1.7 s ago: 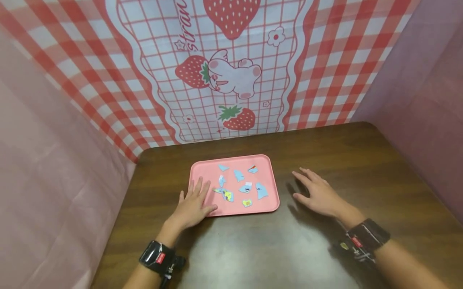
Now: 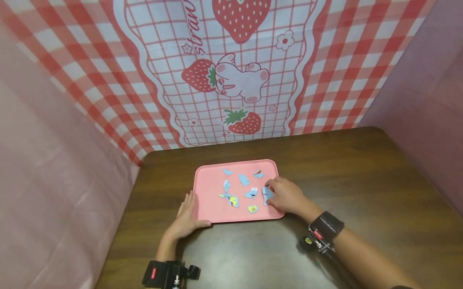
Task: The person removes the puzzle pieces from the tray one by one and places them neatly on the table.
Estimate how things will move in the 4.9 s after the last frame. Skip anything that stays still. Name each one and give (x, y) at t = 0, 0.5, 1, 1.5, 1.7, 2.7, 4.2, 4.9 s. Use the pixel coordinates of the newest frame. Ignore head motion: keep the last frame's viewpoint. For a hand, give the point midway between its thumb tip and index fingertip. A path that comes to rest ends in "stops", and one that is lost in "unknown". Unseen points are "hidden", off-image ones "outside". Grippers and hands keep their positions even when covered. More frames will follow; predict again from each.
large light blue puzzle piece: (266, 196) (269, 194) (272, 185) (279, 174) (283, 171) (288, 169) stops
right hand: (270, 193) (273, 187) (278, 178) (285, 169) (288, 165) (293, 163) (289, 162) (258, 168)

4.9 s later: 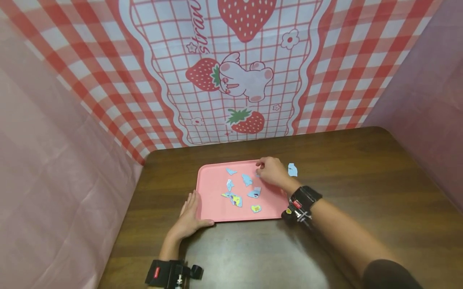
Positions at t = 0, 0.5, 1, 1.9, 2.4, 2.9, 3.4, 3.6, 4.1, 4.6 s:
narrow light blue puzzle piece: (247, 179) (247, 179) (245, 178) (244, 179) (246, 178) (254, 174) (266, 170) (271, 169) (282, 167) (290, 167)
right hand: (261, 167) (252, 178) (251, 178) (250, 175) (252, 174) (260, 170) (271, 167) (277, 166) (288, 164) (296, 163)

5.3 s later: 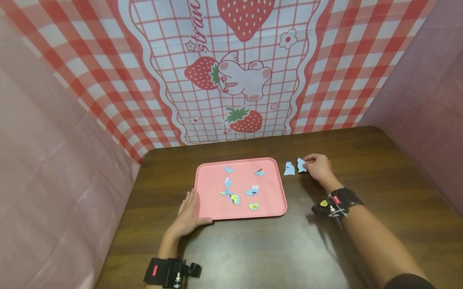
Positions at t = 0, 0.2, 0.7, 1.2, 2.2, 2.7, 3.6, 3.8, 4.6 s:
blue puzzle piece with white corner: (252, 191) (252, 191) (252, 191) (252, 191) (252, 191) (251, 190) (252, 188) (253, 188) (267, 177)
right hand: (307, 162) (308, 163) (310, 164) (308, 163) (259, 189) (256, 190) (258, 185) (258, 184) (273, 172)

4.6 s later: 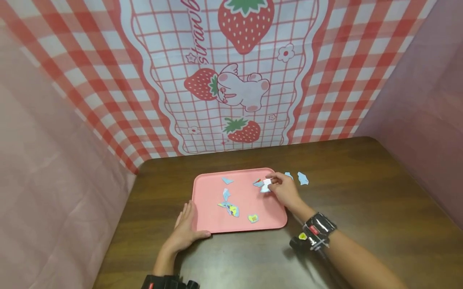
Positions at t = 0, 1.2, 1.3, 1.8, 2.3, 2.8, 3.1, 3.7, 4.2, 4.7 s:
blue puzzle piece with white corner: (265, 186) (298, 177) (301, 176) (316, 175) stops
right hand: (271, 182) (303, 172) (307, 171) (321, 170) (324, 172) (325, 173) (325, 173) (324, 172) (324, 172) (323, 166)

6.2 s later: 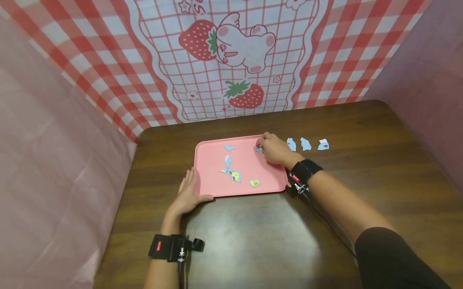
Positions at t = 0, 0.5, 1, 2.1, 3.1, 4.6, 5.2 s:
blue puzzle piece with red stripe: (258, 149) (260, 149) (263, 149) (289, 140) (327, 136) (340, 141) (341, 141)
right hand: (263, 148) (265, 147) (267, 146) (293, 136) (332, 132) (345, 138) (322, 136)

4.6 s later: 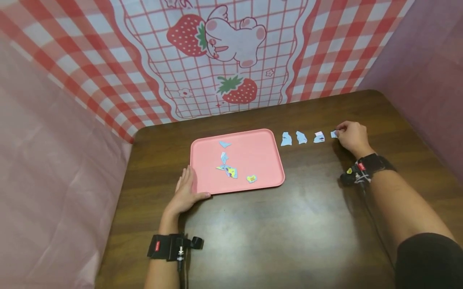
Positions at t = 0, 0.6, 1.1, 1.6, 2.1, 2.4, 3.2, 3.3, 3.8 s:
small yellow-green puzzle piece: (252, 179) (252, 179) (252, 179) (250, 180) (251, 179) (253, 177) (275, 157) (279, 155) (290, 154)
right hand: (340, 130) (317, 129) (265, 164) (253, 181) (254, 180) (257, 175) (279, 153) (283, 152) (294, 151)

